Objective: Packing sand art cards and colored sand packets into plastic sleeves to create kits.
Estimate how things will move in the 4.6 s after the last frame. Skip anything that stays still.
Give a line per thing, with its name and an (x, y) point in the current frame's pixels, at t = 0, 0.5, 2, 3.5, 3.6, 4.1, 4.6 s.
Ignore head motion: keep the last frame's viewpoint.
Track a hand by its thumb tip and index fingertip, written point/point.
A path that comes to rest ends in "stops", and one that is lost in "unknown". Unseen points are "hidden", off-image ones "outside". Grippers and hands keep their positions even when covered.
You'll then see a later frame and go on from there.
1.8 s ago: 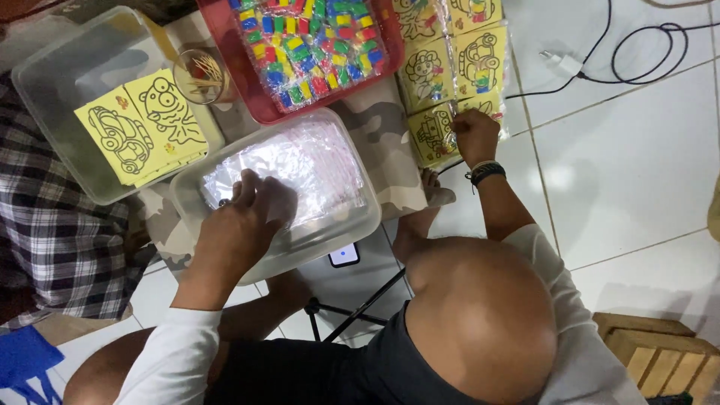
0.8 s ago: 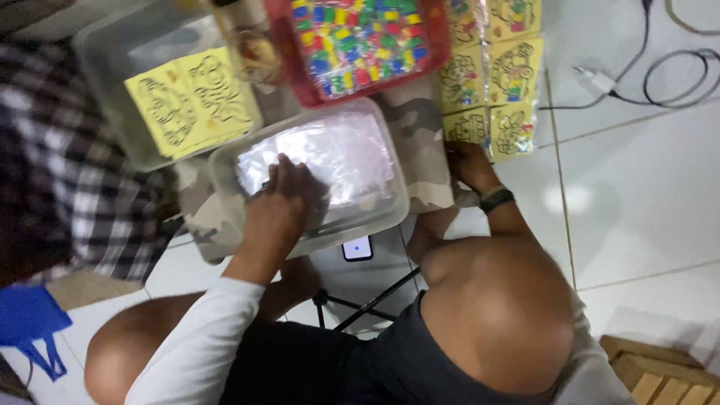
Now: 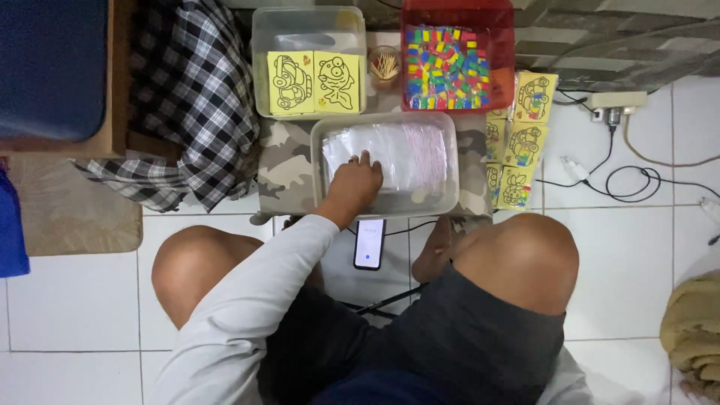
clear plastic sleeve: hidden (381, 159) (373, 109) (397, 156) (397, 153) (372, 99) (369, 92)
left hand: (367, 181)/(373, 165) (369, 170)/(369, 172) (352, 121)/(355, 104) (372, 175)/(399, 136) (378, 168)/(390, 128) (357, 124)/(354, 101) (351, 121)/(346, 97)
right hand: (505, 193)/(501, 202) (564, 202)/(555, 222) (364, 132)/(387, 76) (395, 137)/(408, 130) (395, 130)/(401, 123) (380, 130)/(385, 97) (380, 125)/(387, 111)

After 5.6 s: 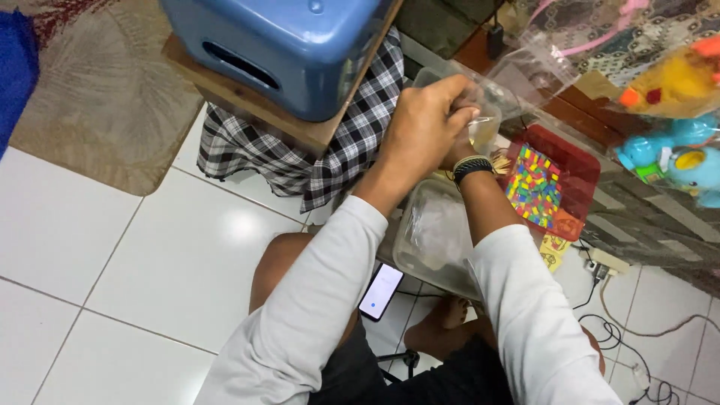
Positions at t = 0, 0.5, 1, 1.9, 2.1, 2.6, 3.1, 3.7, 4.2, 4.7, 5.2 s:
yellow sand art card with car drawing: hidden hidden (460, 170) (661, 209) (639, 205) (637, 216) (606, 222) (563, 225) (554, 239) (565, 240) (557, 234)
clear plastic sleeve: (520, 81) (509, 83) (513, 83) (525, 196) (535, 200) (536, 204) (538, 202) (565, 215) (556, 222) (538, 216) (532, 212)
left hand: (469, 116)/(471, 93) (466, 112)/(469, 99) (472, 121)/(477, 103) (499, 208)/(508, 195) (504, 207)/(516, 194) (506, 208)/(515, 194) (512, 221)/(511, 211) (522, 223)/(514, 218) (524, 226)/(526, 212) (517, 223)/(521, 209) (517, 216)/(524, 202)
right hand: (418, 143)/(429, 129) (434, 140)/(443, 132) (493, 163)/(492, 157) (625, 214)/(629, 214) (609, 212)/(614, 212) (613, 214)/(616, 209) (615, 212)/(628, 209) (645, 248)/(608, 212) (650, 241)/(584, 213) (569, 240)/(561, 214) (555, 228)/(565, 222)

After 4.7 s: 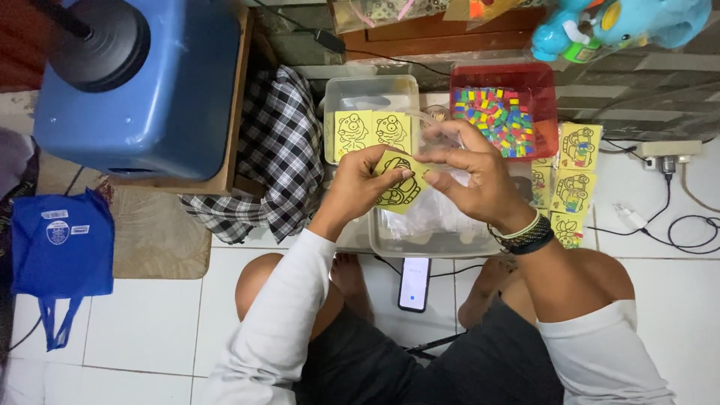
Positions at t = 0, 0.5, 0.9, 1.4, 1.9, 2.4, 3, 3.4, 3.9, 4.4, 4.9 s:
yellow sand art card with car drawing: (399, 181) (399, 178) (404, 180) (412, 162) (411, 157) (361, 127) (337, 124) (335, 119) (363, 111) (424, 136) (437, 150)
clear plastic sleeve: (407, 165) (408, 163) (412, 163) (421, 143) (416, 139) (360, 106) (337, 104) (336, 99) (365, 84) (433, 124) (447, 138)
strip of colored sand packets: hidden hidden hidden hidden hidden hidden hidden hidden (518, 98) (526, 81) (494, 108)
left hand: (408, 177)/(407, 164) (404, 171)/(405, 156) (409, 172)/(408, 160) (409, 173)/(405, 164) (411, 165)/(404, 159) (370, 136)/(360, 130) (343, 130)/(334, 124) (340, 127)/(332, 122) (362, 124)/(354, 104) (414, 149)/(398, 150) (428, 159)/(417, 153)
right hand: (423, 176)/(414, 156) (430, 168)/(434, 158) (427, 162)/(426, 155) (470, 128)/(506, 84) (447, 134)/(449, 134) (421, 163)/(421, 162) (505, 146)/(508, 135) (512, 142)/(510, 143) (524, 101)/(534, 79) (545, 83)/(555, 68) (502, 109)/(511, 83)

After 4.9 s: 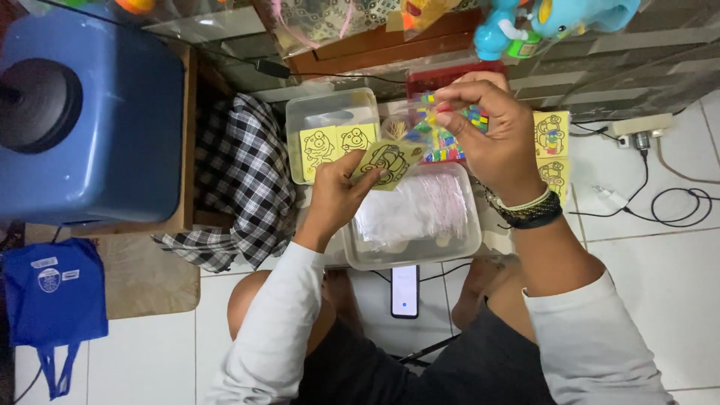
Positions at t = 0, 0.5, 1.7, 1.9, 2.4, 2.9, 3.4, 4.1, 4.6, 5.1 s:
yellow sand art card with car drawing: (388, 164) (400, 173) (397, 175) (395, 178) (371, 166) (314, 146) (298, 142) (320, 150) (363, 170) (374, 178)
clear plastic sleeve: (396, 152) (406, 160) (397, 156) (394, 160) (375, 149) (311, 129) (296, 124) (318, 130) (370, 158) (378, 166)
strip of colored sand packets: (428, 121) (399, 153) (383, 185) (382, 194) (341, 176) (298, 158) (282, 155) (301, 158) (328, 170) (355, 182)
wooden toothpick: hidden hidden hidden hidden hidden hidden hidden (410, 104) (396, 133) (384, 147)
left hand: (381, 174)/(369, 169) (401, 184)/(393, 179) (399, 177)/(398, 168) (397, 177)/(396, 167) (372, 166)/(370, 152) (316, 145)/(312, 137) (296, 141)/(294, 128) (319, 150)/(316, 136) (366, 173)/(357, 166) (385, 180)/(374, 174)
right hand: (436, 122)/(439, 97) (406, 134)/(413, 125) (406, 139)/(408, 136) (400, 140)/(404, 137) (410, 137)/(411, 135) (398, 127)/(393, 124) (379, 115)/(400, 104) (428, 93)/(433, 85) (413, 125)/(421, 127) (385, 148)/(386, 137)

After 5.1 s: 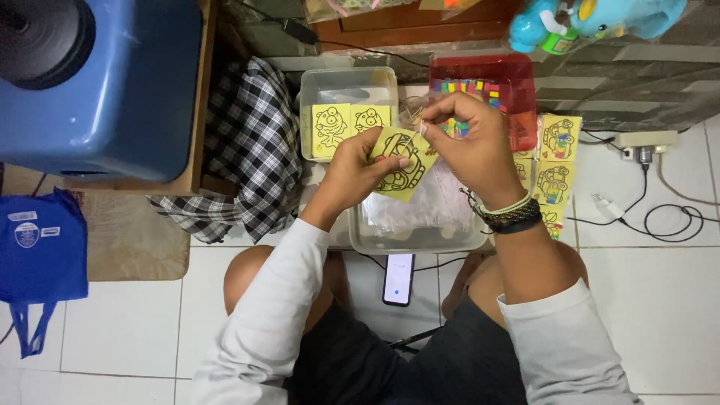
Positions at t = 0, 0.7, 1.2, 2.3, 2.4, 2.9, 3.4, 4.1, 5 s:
yellow sand art card with car drawing: (402, 162) (405, 164) (405, 163) (391, 165) (392, 165) (394, 167) (401, 155) (383, 153) (381, 155)
clear plastic sleeve: (407, 150) (411, 148) (409, 146) (393, 147) (393, 147) (396, 143) (404, 133) (386, 127) (386, 135)
strip of colored sand packets: (381, 164) (383, 183) (383, 181) (375, 178) (375, 178) (376, 178) (378, 168) (362, 168) (363, 165)
left hand: (413, 165)/(402, 158) (409, 155)/(401, 159) (407, 149)/(406, 146) (388, 135)/(392, 129) (386, 130)/(393, 129) (372, 122)/(380, 104) (374, 144)/(351, 79) (374, 134)/(375, 116) (375, 140)/(379, 126)
right hand: (418, 132)/(422, 120) (423, 125)/(424, 121) (425, 119)/(425, 120) (416, 130)/(418, 130) (417, 130)/(418, 133) (418, 117)/(420, 138) (448, 115)/(440, 117) (419, 128)/(435, 83) (407, 138)/(414, 120)

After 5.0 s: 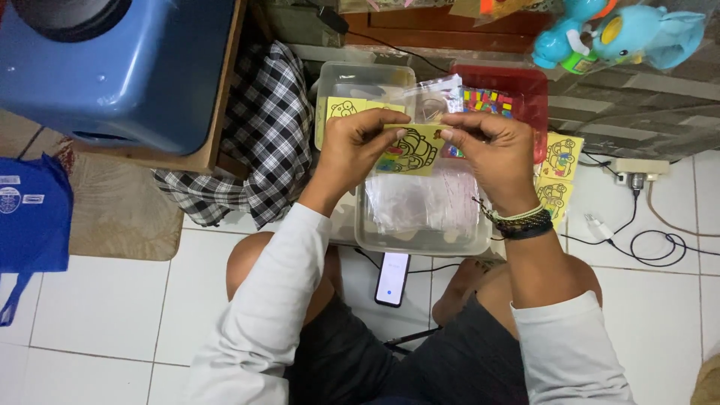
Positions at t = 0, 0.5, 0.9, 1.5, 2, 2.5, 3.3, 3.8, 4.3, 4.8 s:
yellow sand art card with car drawing: (407, 149) (407, 153) (406, 151) (418, 162) (416, 150) (435, 144) (556, 134) (553, 224) (524, 237) (524, 242)
clear plastic sleeve: (414, 129) (411, 141) (409, 144) (418, 159) (416, 149) (435, 143) (556, 133) (554, 225) (525, 238) (524, 243)
strip of colored sand packets: (388, 158) (388, 161) (388, 160) (401, 179) (398, 169) (417, 166) (536, 141) (539, 230) (513, 243) (513, 247)
left hand: (403, 133)/(409, 119) (396, 138)/(402, 125) (396, 136)/(403, 125) (400, 144)/(403, 132) (394, 130)/(393, 118) (410, 127)/(404, 115) (427, 147)/(423, 149) (385, 189)/(382, 175) (369, 202)/(369, 179) (376, 197)/(383, 182)
right hand: (435, 134)/(443, 117) (439, 141)/(442, 126) (439, 138)/(444, 131) (442, 132)/(450, 123) (445, 132)/(450, 124) (462, 133)/(467, 126) (591, 131)/(597, 131) (576, 228)/(577, 227) (544, 240)/(544, 238) (548, 245)/(555, 243)

